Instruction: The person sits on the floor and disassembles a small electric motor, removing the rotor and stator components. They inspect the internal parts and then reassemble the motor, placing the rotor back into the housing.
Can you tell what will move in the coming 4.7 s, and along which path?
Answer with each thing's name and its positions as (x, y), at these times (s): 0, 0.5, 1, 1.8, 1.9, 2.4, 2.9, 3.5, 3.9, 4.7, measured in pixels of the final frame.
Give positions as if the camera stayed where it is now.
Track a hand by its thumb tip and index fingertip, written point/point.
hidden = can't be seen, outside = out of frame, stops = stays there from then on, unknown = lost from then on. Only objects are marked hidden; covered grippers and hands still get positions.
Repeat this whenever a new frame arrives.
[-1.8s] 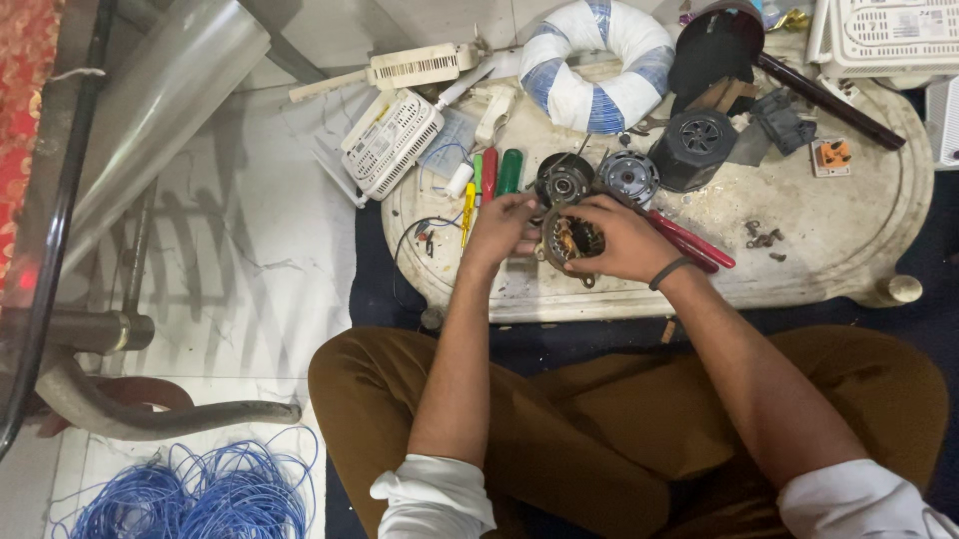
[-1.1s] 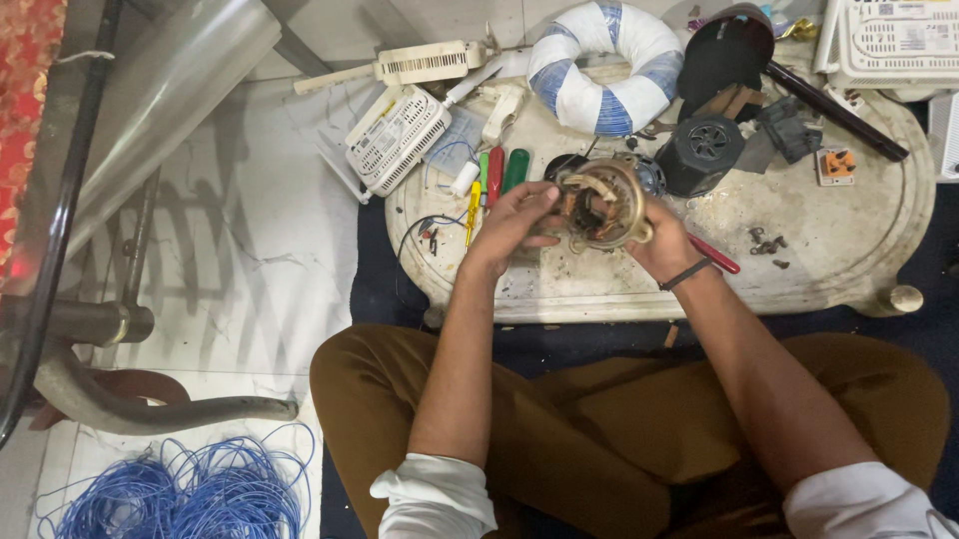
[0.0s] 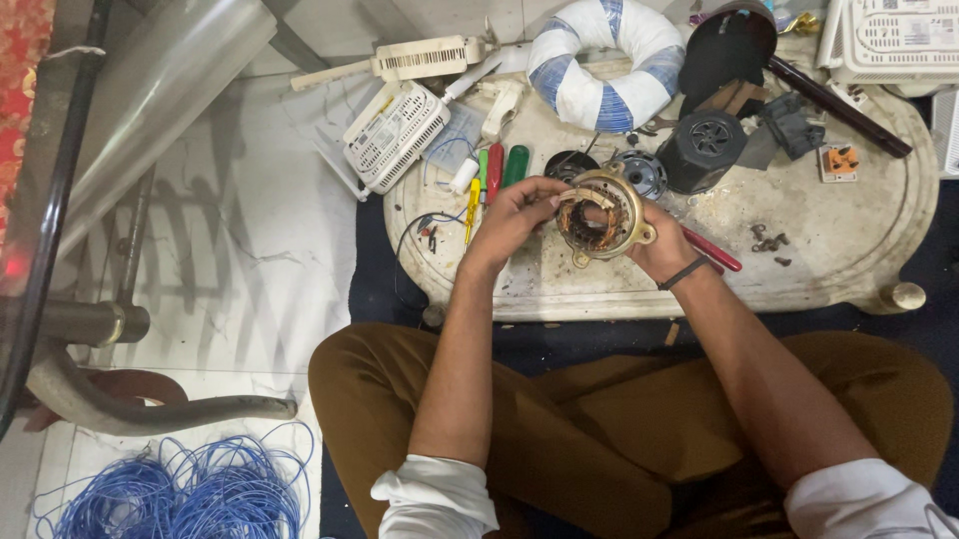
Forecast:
copper-wound motor stator with brass-coloured flange: (599, 216) (600, 214) (574, 210) (558, 230) (558, 229) (553, 218) (550, 219) (550, 223) (554, 231) (553, 238)
left hand: (557, 204)/(568, 191) (555, 229)/(559, 221) (523, 174)/(547, 217) (547, 212)/(554, 205) (549, 210)/(559, 200) (536, 220)/(552, 176) (532, 222)/(551, 176) (537, 226)/(554, 180) (552, 234)/(562, 187) (560, 237)/(560, 198)
right hand: (631, 197)/(596, 191) (635, 196)/(601, 192) (588, 212)/(587, 166) (554, 270)/(552, 194) (554, 266)/(554, 192) (565, 268)/(558, 194) (568, 267)/(560, 225) (572, 235)/(572, 203) (574, 229)/(573, 209) (580, 231)/(581, 224)

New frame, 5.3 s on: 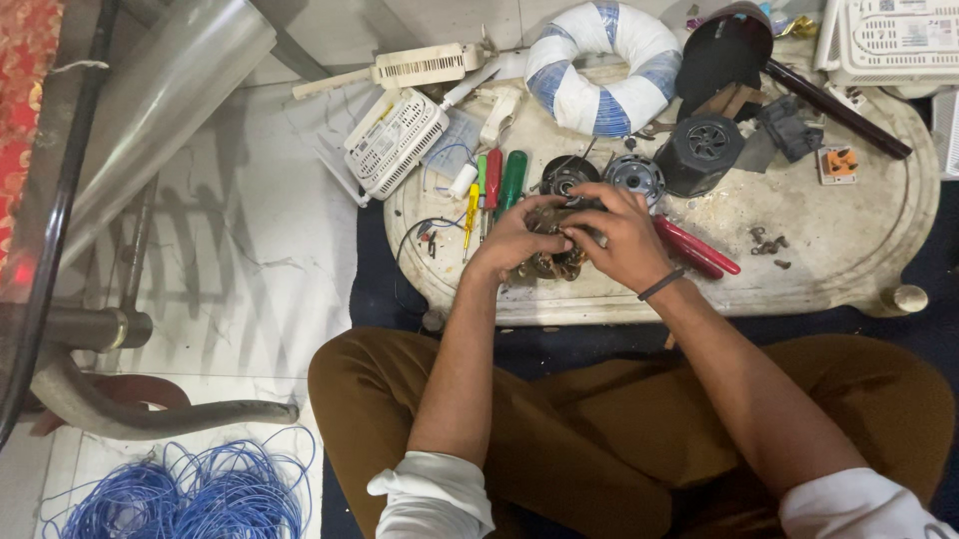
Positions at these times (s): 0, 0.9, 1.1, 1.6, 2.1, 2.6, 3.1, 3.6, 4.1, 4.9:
left hand: (568, 247)/(566, 202) (574, 253)/(574, 206) (571, 260)/(576, 210) (569, 261)/(579, 208) (565, 254)/(575, 208) (558, 246)/(570, 205) (557, 244)/(557, 215) (558, 243)/(562, 220) (557, 238)/(544, 208) (556, 228)/(534, 204)
right hand: (573, 237)/(567, 225) (576, 237)/(576, 227) (578, 243)/(580, 231) (578, 238)/(579, 226) (571, 238)/(574, 227) (579, 231)/(582, 218) (589, 228)/(587, 213) (587, 231)/(585, 220) (579, 232)/(579, 224) (580, 245)/(575, 224)

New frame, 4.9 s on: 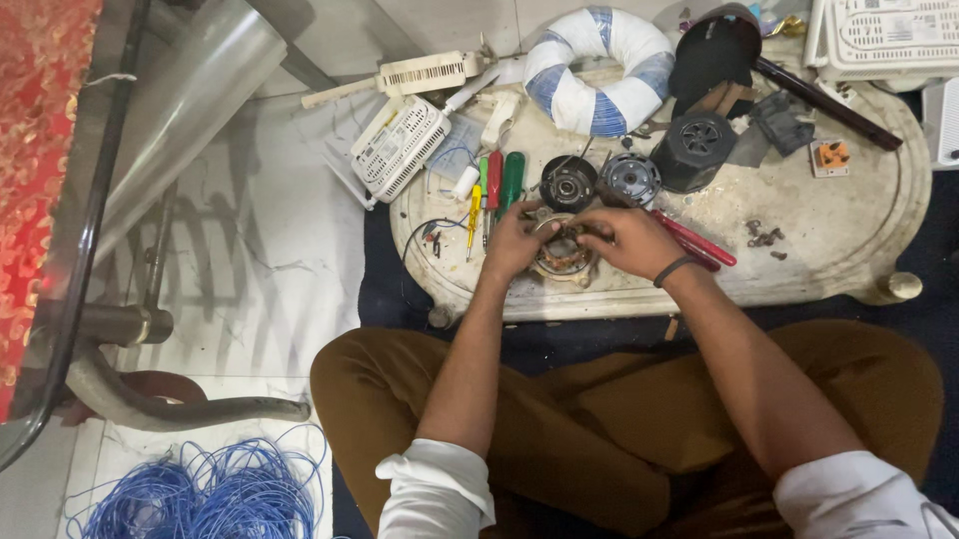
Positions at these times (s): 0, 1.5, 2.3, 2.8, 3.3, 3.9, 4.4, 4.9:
left hand: (558, 228)/(537, 205) (561, 221)/(561, 217) (567, 246)/(569, 223) (571, 233)/(569, 219) (569, 235)/(569, 220) (550, 219)/(551, 207) (539, 241)/(546, 232) (535, 244)/(546, 223)

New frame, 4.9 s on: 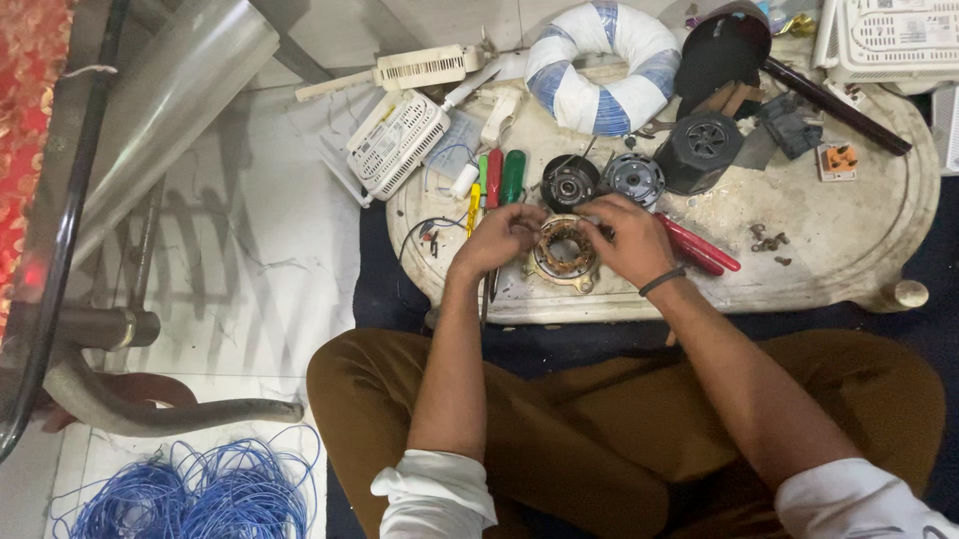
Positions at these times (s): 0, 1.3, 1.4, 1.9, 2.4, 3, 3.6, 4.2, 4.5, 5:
left hand: (531, 242)/(542, 221) (563, 237)/(553, 222) (564, 239)/(553, 226) (563, 247)/(555, 219) (560, 242)/(548, 222) (561, 240)/(540, 213) (561, 242)/(540, 213) (570, 242)/(541, 211) (570, 210)/(539, 195) (571, 212)/(564, 192)

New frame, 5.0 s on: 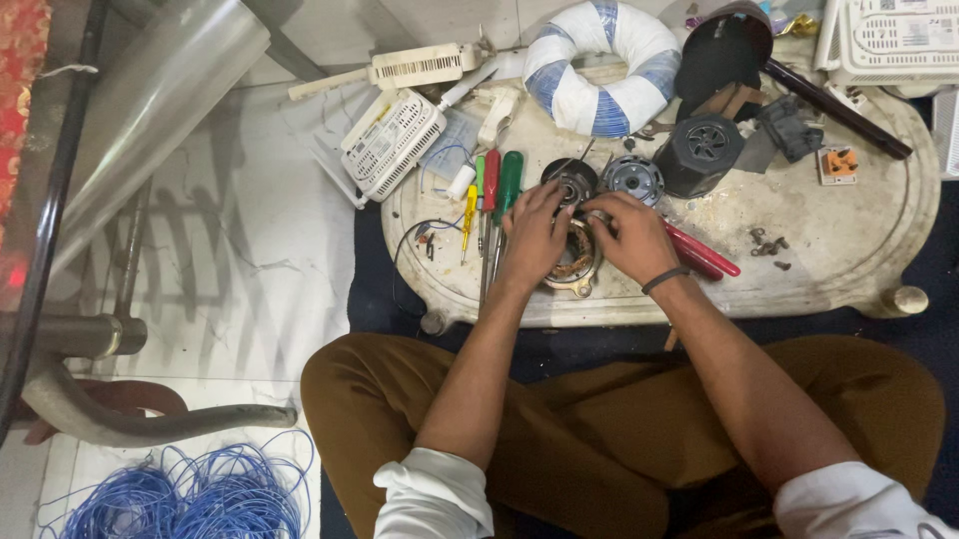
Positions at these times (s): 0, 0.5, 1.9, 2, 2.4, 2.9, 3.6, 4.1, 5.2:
left hand: (570, 211)/(563, 191) (567, 211)/(575, 193) (560, 212)/(564, 191) (558, 212)/(563, 191) (547, 206)/(560, 187) (543, 206)/(557, 189) (527, 209)/(541, 198) (549, 244)/(558, 219) (571, 280)/(552, 212)
right hand: (591, 220)/(584, 206) (598, 210)/(589, 178) (565, 169)/(567, 144) (562, 171)/(562, 143) (562, 161)/(559, 150) (562, 167)/(554, 151) (591, 236)/(587, 217) (570, 286)/(573, 230) (588, 269)/(588, 216)

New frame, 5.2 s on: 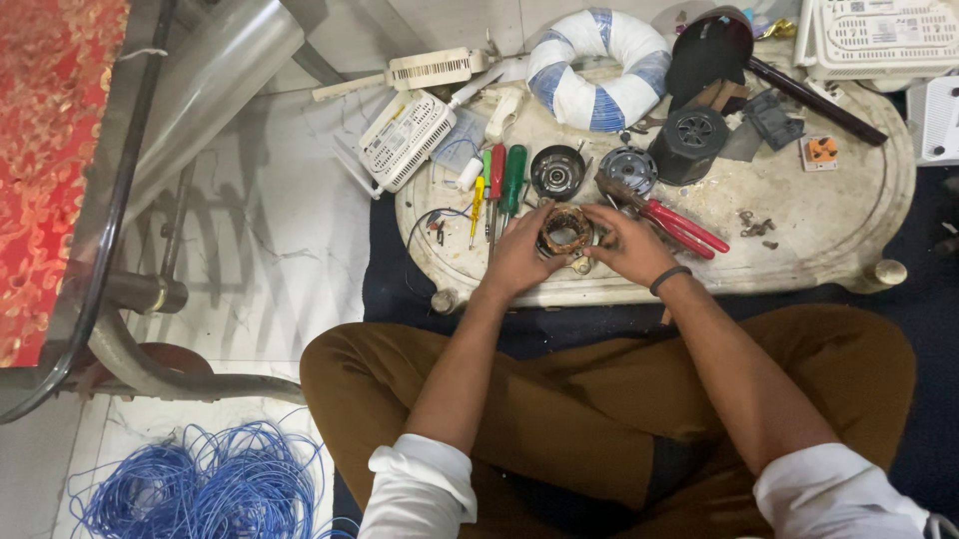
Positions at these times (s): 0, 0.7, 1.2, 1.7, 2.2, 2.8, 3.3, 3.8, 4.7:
left hand: (568, 264)/(550, 200) (552, 217)/(527, 192) (545, 228)/(565, 227) (537, 222)/(562, 224) (539, 222)/(564, 222) (539, 218)/(564, 228) (539, 206)/(571, 225) (543, 207)/(573, 213) (546, 202)/(573, 227)
right hand: (585, 255)/(584, 204) (600, 231)/(607, 182) (583, 243)/(589, 201) (571, 249)/(586, 191) (563, 265)/(579, 197) (565, 263)/(584, 192) (568, 259)/(586, 194) (567, 264)/(578, 194) (577, 263)/(577, 201)

